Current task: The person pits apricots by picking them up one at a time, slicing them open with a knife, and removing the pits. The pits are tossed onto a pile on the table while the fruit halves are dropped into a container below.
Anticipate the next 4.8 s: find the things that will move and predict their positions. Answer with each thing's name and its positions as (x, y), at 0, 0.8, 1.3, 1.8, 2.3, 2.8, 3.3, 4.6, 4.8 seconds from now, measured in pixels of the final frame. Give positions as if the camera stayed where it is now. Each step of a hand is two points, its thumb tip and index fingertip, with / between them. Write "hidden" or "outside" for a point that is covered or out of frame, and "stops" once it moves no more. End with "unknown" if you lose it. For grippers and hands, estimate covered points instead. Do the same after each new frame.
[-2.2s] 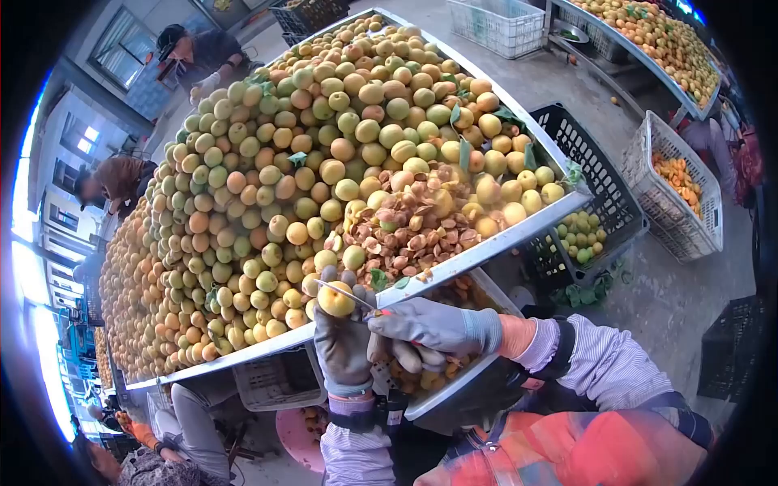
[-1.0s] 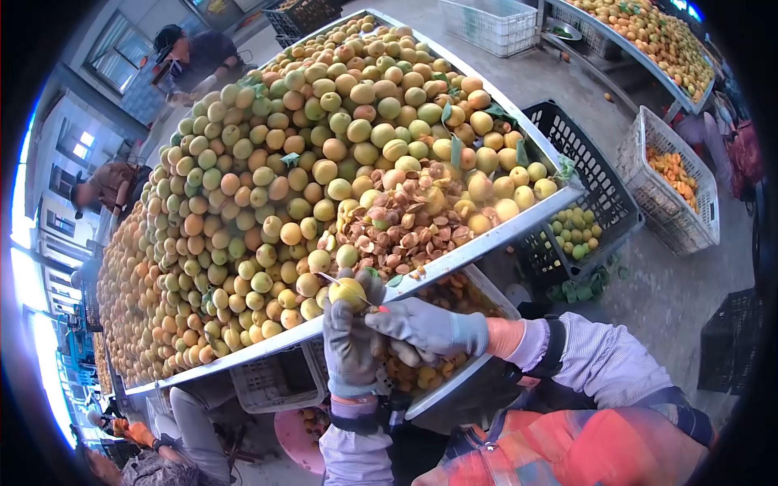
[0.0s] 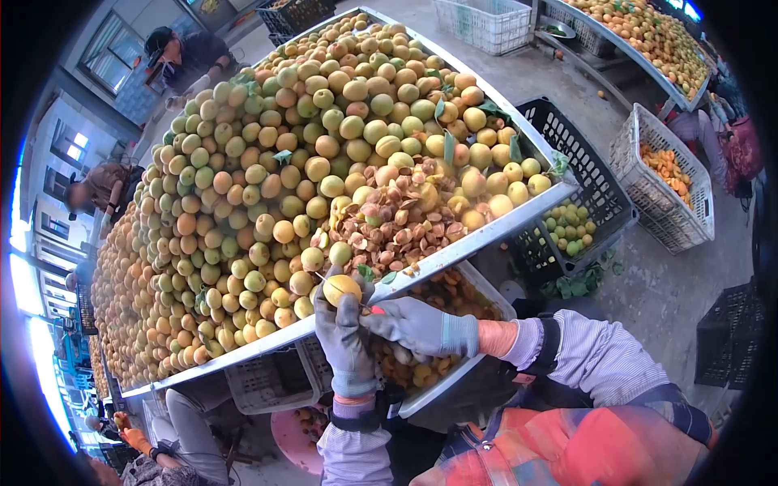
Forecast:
red-handled knife: (368, 307) (373, 304) (375, 303) (376, 319) (372, 312) (377, 311) (371, 319) (389, 287) (391, 280)
yellow apricot: (342, 290) (347, 290) (350, 289) (341, 294) (348, 292) (353, 297) (353, 300) (362, 301) (387, 302)
left hand: (327, 298)/(338, 273) (334, 296)/(354, 275) (344, 297)/(360, 288) (318, 298)/(343, 282) (320, 296)/(362, 278) (331, 294)/(365, 290) (324, 298)/(368, 288) (381, 308)/(338, 278) (404, 308)/(365, 275)
right hand: (363, 322)/(370, 334) (369, 319)/(377, 331) (369, 315)/(386, 344) (367, 331)/(381, 355) (366, 323)/(384, 351) (376, 327)/(377, 338) (364, 330)/(379, 357) (374, 282)/(364, 277) (379, 268)/(370, 277)

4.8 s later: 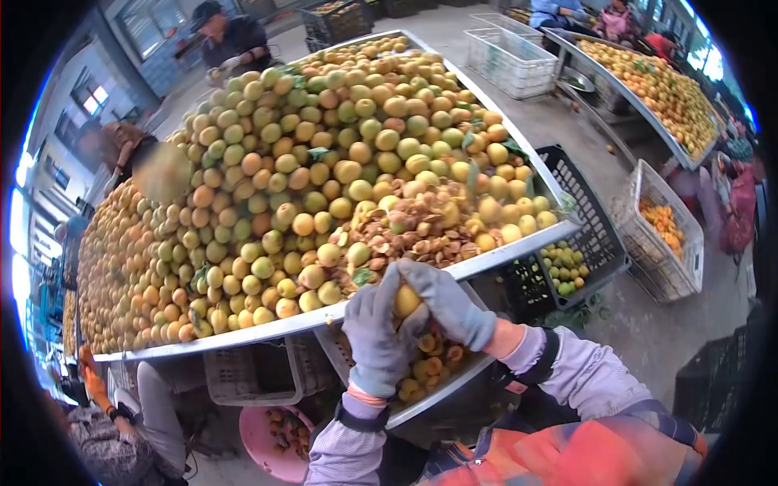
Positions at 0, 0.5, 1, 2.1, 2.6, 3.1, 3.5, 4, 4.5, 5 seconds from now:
red-handled knife: (415, 280) (416, 268) (402, 269) (383, 268) (407, 273) (465, 219) (452, 251) (462, 228) (447, 242) (447, 240)
yellow apricot: (407, 300) (401, 298) (389, 305) (350, 303) (339, 298) (406, 327) (417, 335) stops
left hand: (421, 309)/(394, 271) (407, 297)/(402, 287) (382, 303)/(388, 302) (375, 313)/(336, 279) (319, 286)/(353, 276) (414, 318)/(410, 304) (434, 337)/(417, 314) (442, 341)/(428, 316) (398, 303)/(429, 312) (396, 304)/(421, 312)
right hand: (407, 266)/(392, 277) (404, 272)/(402, 289) (390, 270)/(398, 294) (368, 282)/(375, 296) (388, 296)/(391, 310) (435, 263)/(428, 224) (426, 265)/(420, 295) (440, 225)/(447, 267) (428, 238)/(419, 279) (428, 237)/(424, 274)

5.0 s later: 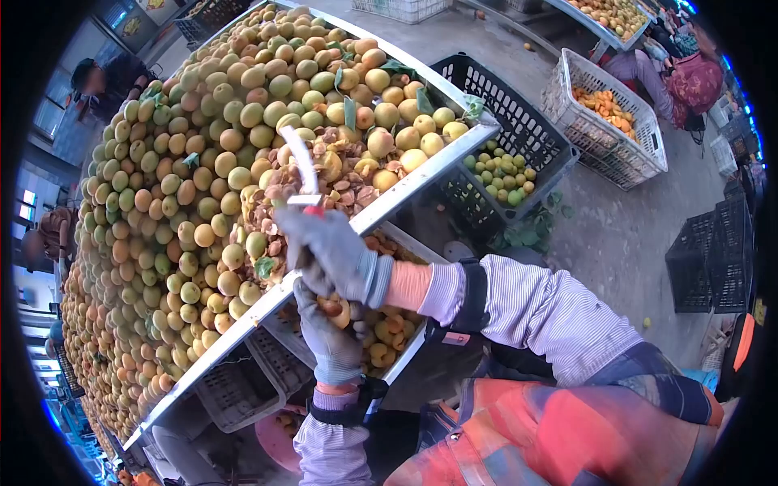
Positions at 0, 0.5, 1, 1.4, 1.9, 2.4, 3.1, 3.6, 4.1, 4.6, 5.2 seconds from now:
red-handled knife: (309, 202) (326, 197) (323, 200) (324, 198) (276, 223) (272, 254) (289, 171) (287, 184) (263, 274) (276, 294) (281, 292)
yellow apricot: (334, 310) (335, 310) (333, 307) (324, 308) (271, 280) hidden hidden hidden hidden hidden hidden
yellow-orange apricot: (204, 234) (204, 234) (204, 234) (204, 234) (204, 234) (204, 234) (204, 234) (204, 238) (215, 284) (247, 298) (248, 298)
left hand: (295, 288)/(328, 286) (295, 290)/(328, 286) (307, 293)/(302, 277) (283, 286)/(323, 281) (234, 269)/(277, 250) (266, 269)/(261, 249) (275, 302)/(263, 285) (214, 235)/(201, 224) (194, 301)/(218, 262) (218, 305)/(250, 271) (216, 303)/(247, 274)
right hand: (285, 208)/(296, 251) (300, 201)/(311, 241) (297, 205)/(306, 241) (298, 200)/(301, 234) (256, 243)/(276, 247) (278, 277)/(290, 257) (278, 192)/(298, 192) (278, 202)/(299, 210) (253, 285)/(272, 315) (269, 307)/(298, 313) (274, 305)/(305, 318)

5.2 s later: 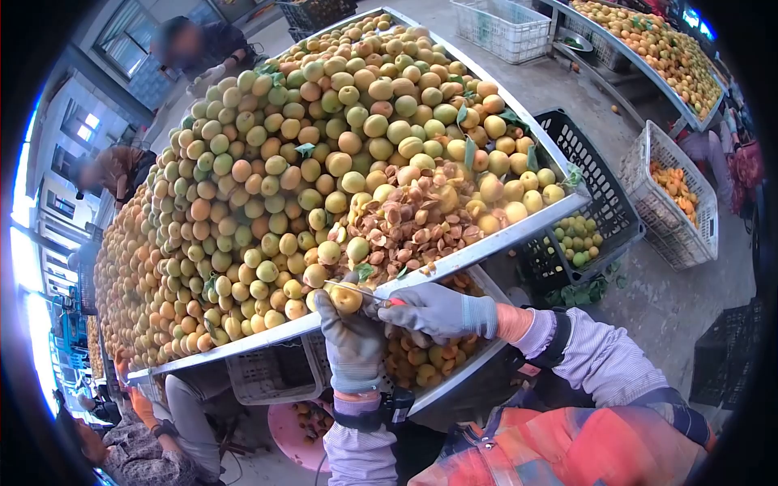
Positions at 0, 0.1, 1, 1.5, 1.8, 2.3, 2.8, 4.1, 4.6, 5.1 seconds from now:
red-handled knife: (387, 301) (384, 304) (388, 303) (385, 303) (388, 303) (388, 307) (390, 303) (393, 306) (393, 316) (391, 309)
yellow-orange apricot: (345, 298) (344, 297) (351, 292) (350, 292) (355, 290) (363, 292) (366, 290) (370, 295) (365, 295) (360, 293)
left hand: (314, 294)/(350, 276) (313, 296)/(349, 278) (321, 296)/(356, 273) (331, 299)/(353, 274) (356, 295)/(359, 275) (356, 298)/(366, 274) (350, 296)/(366, 272) (345, 298)/(370, 278) (345, 300)/(372, 277) (348, 298)/(364, 275)
right hand: (381, 312)/(399, 329) (380, 314)/(397, 331) (382, 316)/(400, 328) (384, 320)/(391, 328) (383, 316)/(393, 330) (381, 321)/(396, 330) (383, 316)/(392, 329) (386, 320)/(394, 334) (385, 329)/(399, 343) (389, 321)/(389, 334)

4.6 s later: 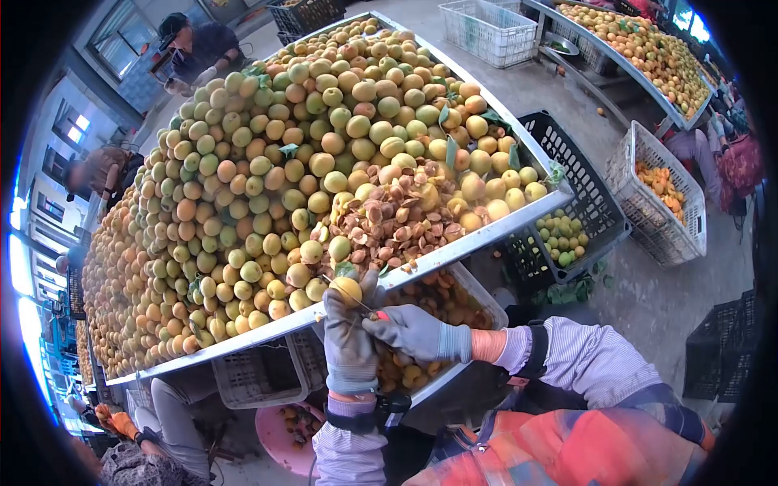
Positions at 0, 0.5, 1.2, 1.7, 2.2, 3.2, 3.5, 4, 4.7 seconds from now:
red-handled knife: (374, 313) (372, 306) (370, 309) (370, 312) (406, 246) (375, 273) (385, 251) (402, 252) (448, 201)
yellow-orange apricot: (345, 292) (341, 289) (349, 294) (351, 295) (343, 294) (357, 307) (395, 297) (390, 292) (410, 309)
left hand: (326, 296)/(353, 274) (328, 293)/(345, 272) (333, 294)/(362, 284) (324, 302)/(367, 286) (344, 296)/(335, 273) (362, 313)/(354, 295) (364, 318)/(353, 294) (403, 307)/(371, 268) (423, 321)/(414, 289)
right hand: (366, 326)/(381, 341) (370, 318)/(371, 332) (369, 318)/(384, 357) (380, 318)/(394, 363) (395, 255)/(386, 277) (361, 284)/(375, 299) (386, 269)/(376, 292) (392, 299)/(379, 267) (431, 216)/(410, 247)

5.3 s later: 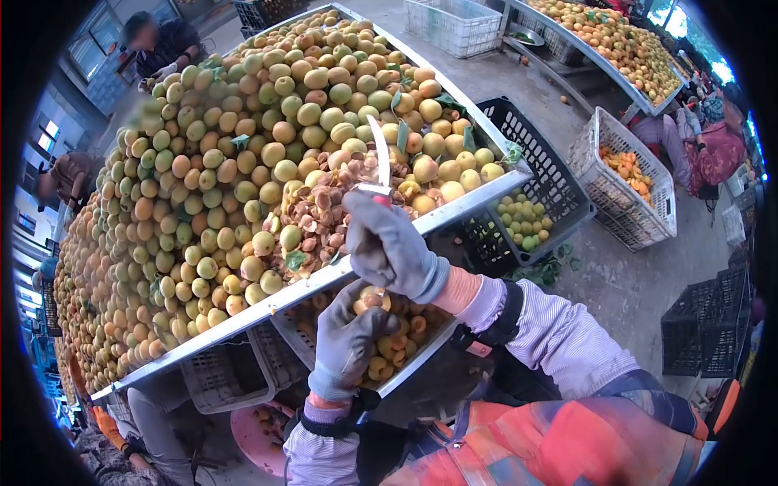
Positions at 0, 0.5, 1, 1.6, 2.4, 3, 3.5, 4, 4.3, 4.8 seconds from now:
red-handled knife: (379, 192) (396, 183) (412, 154) (436, 139) (389, 165) (384, 174) (378, 188) (363, 202) (356, 209) (365, 213)
yellow-orange apricot: (372, 301) (363, 289) (349, 260) hidden hidden hidden hidden hidden hidden hidden
left hand: (388, 314)/(383, 287) (375, 296)/(362, 269) (358, 253)/(359, 233) (293, 207)/(294, 206) (281, 226)/(272, 208) (282, 220)/(268, 189) (213, 251)/(209, 237) (218, 258)/(207, 236) (203, 241)/(188, 226) (205, 233)/(190, 220)
right hand: (349, 210)/(356, 248) (372, 176)/(369, 208) (388, 139)/(373, 179) (418, 127)/(397, 161) (368, 163)/(360, 199) (364, 172)/(355, 206) (356, 189)/(355, 223) (341, 202)/(341, 242) (333, 211)/(334, 250) (342, 216)/(343, 252)

